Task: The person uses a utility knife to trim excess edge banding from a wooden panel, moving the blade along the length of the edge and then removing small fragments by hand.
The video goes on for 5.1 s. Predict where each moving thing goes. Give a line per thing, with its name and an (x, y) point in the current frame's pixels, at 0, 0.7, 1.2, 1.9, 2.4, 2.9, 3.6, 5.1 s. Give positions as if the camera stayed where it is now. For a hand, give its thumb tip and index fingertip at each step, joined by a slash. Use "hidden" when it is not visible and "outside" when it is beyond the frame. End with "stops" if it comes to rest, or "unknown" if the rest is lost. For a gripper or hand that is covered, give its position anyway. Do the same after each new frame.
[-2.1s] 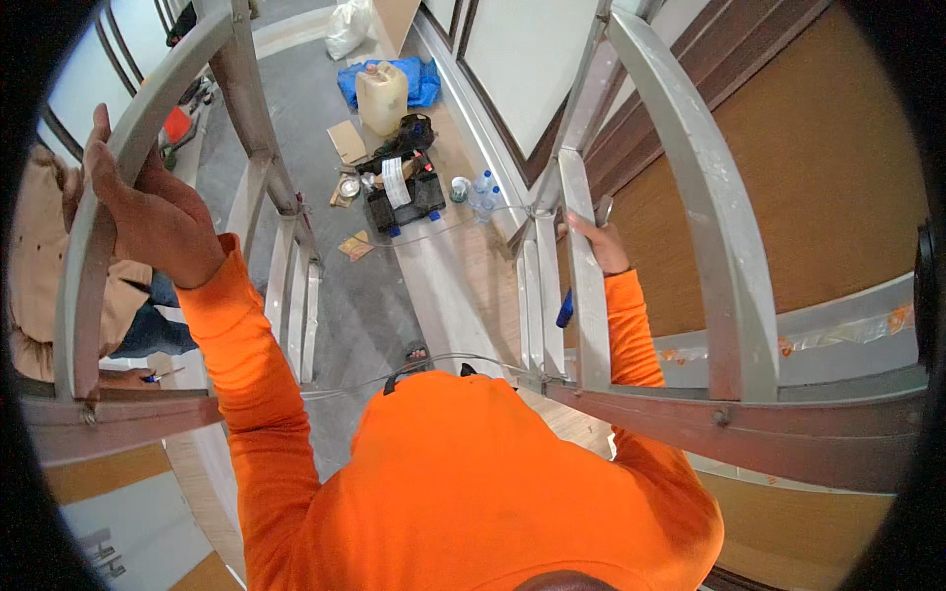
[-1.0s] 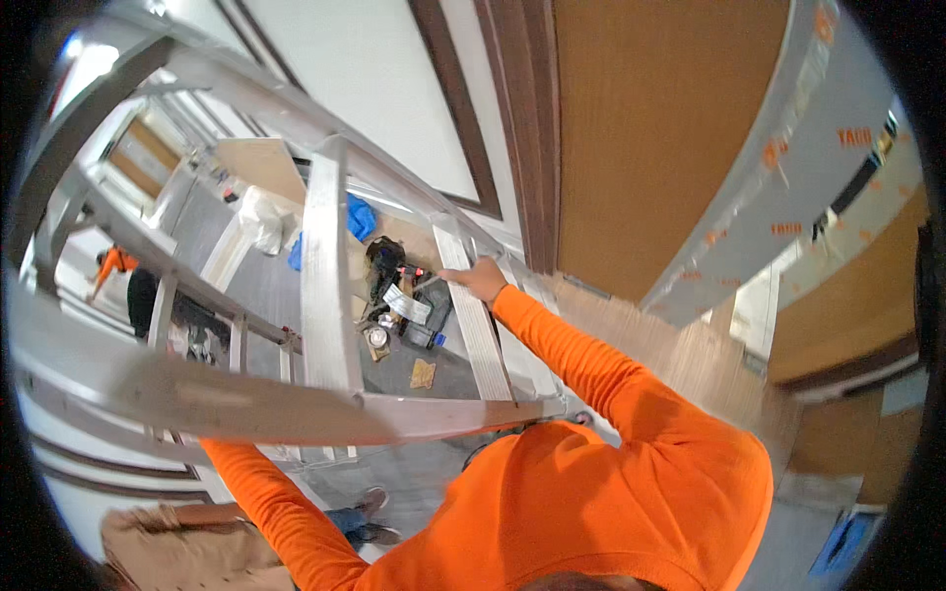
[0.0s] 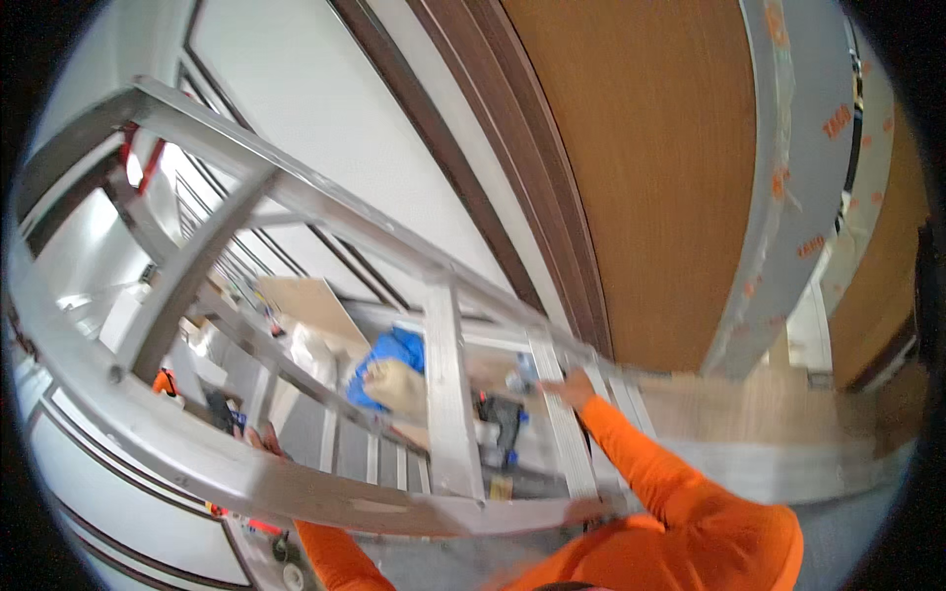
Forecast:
aluminium stepladder: (340, 362) (416, 395) outside stops
blue-handled chisel-like knife: (589, 422) (607, 413) (807, 436) (735, 356) (403, 168) (333, 203) hidden outside
left hand: (263, 441)/(241, 436) (265, 474)/(239, 457) (209, 504)/(211, 490) (287, 581)/(277, 558) outside/(363, 588) (175, 397)/(231, 406) (128, 120)/(138, 192) outside
right hand: (534, 388)/(552, 379) (551, 372)/(560, 371) (783, 407)/(779, 414) (707, 328)/(704, 341) (375, 172)/(369, 193) (300, 198)/(308, 236) (265, 263)/(267, 289) outside

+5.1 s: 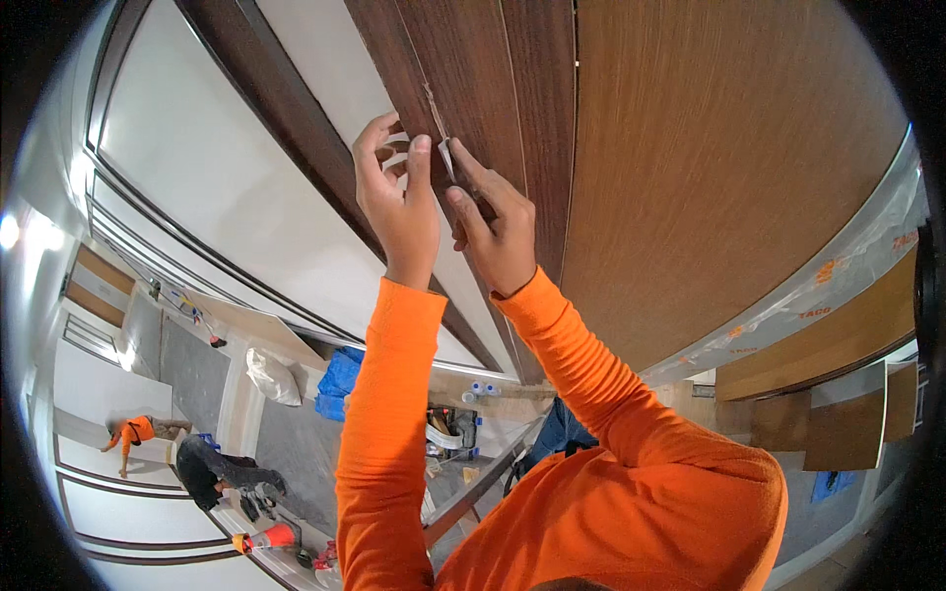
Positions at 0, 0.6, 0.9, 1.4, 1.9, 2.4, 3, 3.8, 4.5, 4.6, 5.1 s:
blue-handled chisel-like knife: (467, 199) (468, 220) (473, 220) (467, 206) (458, 188) (458, 184) (454, 196) (377, 189) (410, 227) stops
left hand: (424, 142)/(392, 117) (436, 153)/(398, 128) (435, 150)/(395, 128) (442, 153)/(402, 127) (445, 153)/(420, 119) (455, 144)/(431, 115) (450, 143)/(424, 114) (400, 130)/(369, 97) (415, 106)/(371, 56) (409, 119)/(350, 61) (426, 115)/(370, 53)
right hand: (449, 196)/(454, 149) (460, 197)/(461, 150) (464, 200)/(459, 152) (458, 190)/(452, 139) (446, 168)/(446, 117) (440, 154)/(450, 106) (434, 148)/(439, 104) (361, 154)/(394, 106) (403, 131)/(410, 95) (397, 144)/(408, 105) (410, 127)/(432, 98)

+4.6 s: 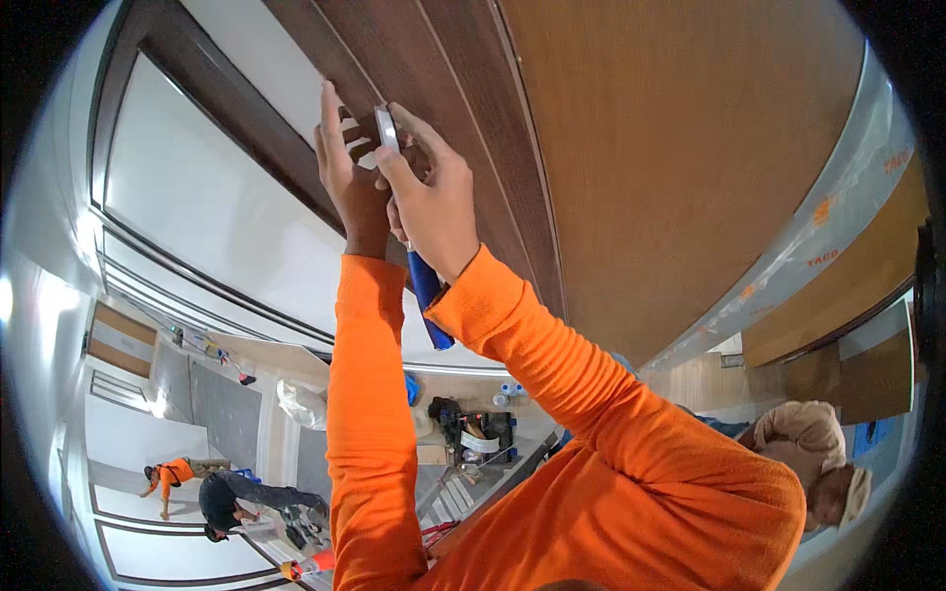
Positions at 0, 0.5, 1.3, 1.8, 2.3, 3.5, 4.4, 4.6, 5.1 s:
blue-handled chisel-like knife: (411, 233) (410, 227) (434, 225) (480, 207) (540, 251) (475, 228) (414, 233) (429, 239) (432, 229)
left hand: (394, 129)/(332, 85) (409, 123)/(349, 75) (413, 108)/(362, 71) (417, 111)/(376, 73) (440, 530)/(434, 519) (448, 537)/(440, 549) (444, 533)/(440, 548) (407, 492)/(410, 499) (397, 117)/(380, 115)
right hand: (385, 150)/(390, 116) (394, 132)/(411, 106) (408, 130)/(418, 97) (451, 119)/(447, 88) (495, 178)/(478, 162) (465, 146)/(485, 112) (406, 148)/(435, 128) (412, 152)/(437, 130) (417, 164)/(438, 129)

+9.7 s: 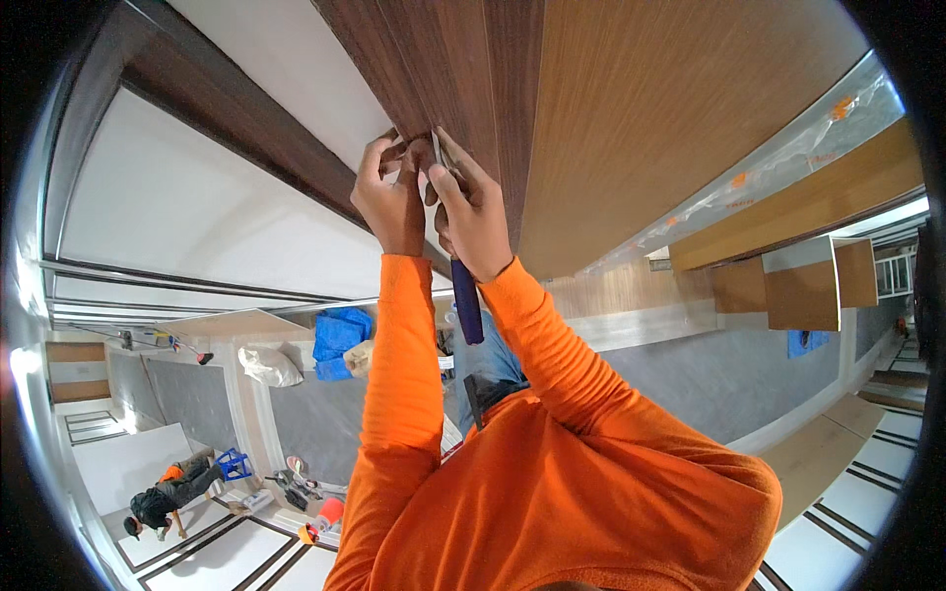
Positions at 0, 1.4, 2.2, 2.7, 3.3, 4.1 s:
right hand: (437, 176)/(439, 140) (437, 170)/(437, 139) (433, 170)/(437, 137) (449, 196)/(449, 160) (442, 194)/(446, 157) (442, 189)/(441, 158)

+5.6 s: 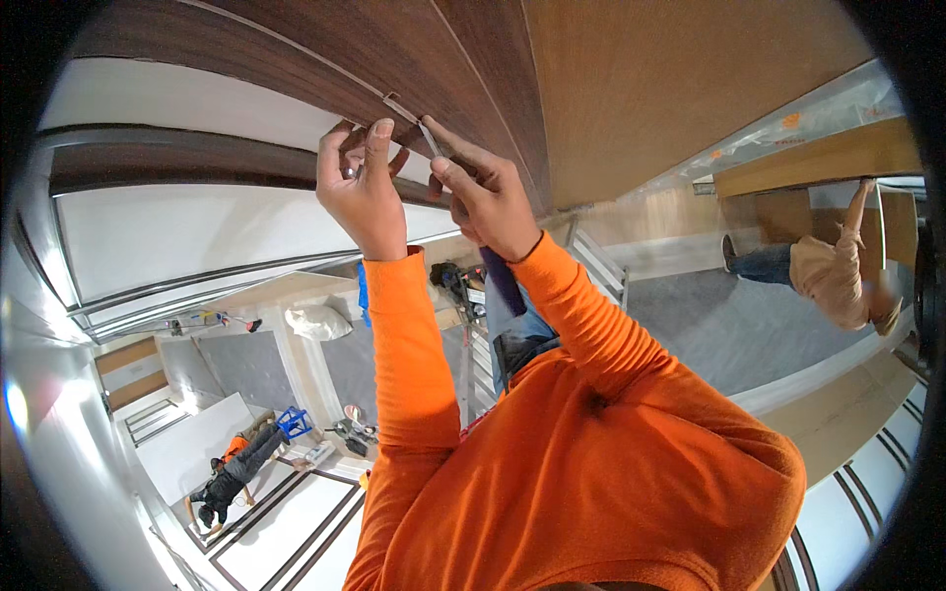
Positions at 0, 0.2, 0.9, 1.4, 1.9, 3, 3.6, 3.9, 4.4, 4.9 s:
blue-handled chisel-like knife: (475, 222) (477, 212) (471, 220) (464, 227) (447, 235) (590, 292) (600, 298) (592, 290) (566, 287) (569, 284)
left hand: (384, 121)/(363, 120) (382, 121)/(361, 122) (380, 120)/(359, 120) (380, 120)/(362, 120) (381, 124)/(359, 125) (395, 108)/(388, 111) (472, 145)/(470, 142) (461, 163)/(419, 158) (451, 139)/(394, 133) (447, 154)/(388, 143)
right hand: (435, 172)/(426, 132) (436, 167)/(428, 125) (429, 168)/(424, 124) (423, 170)/(417, 131) (415, 161)/(410, 118) (578, 234)/(563, 212) (593, 241)/(580, 218) (578, 234)/(568, 214) (546, 233)/(538, 216) (551, 228)/(543, 211)

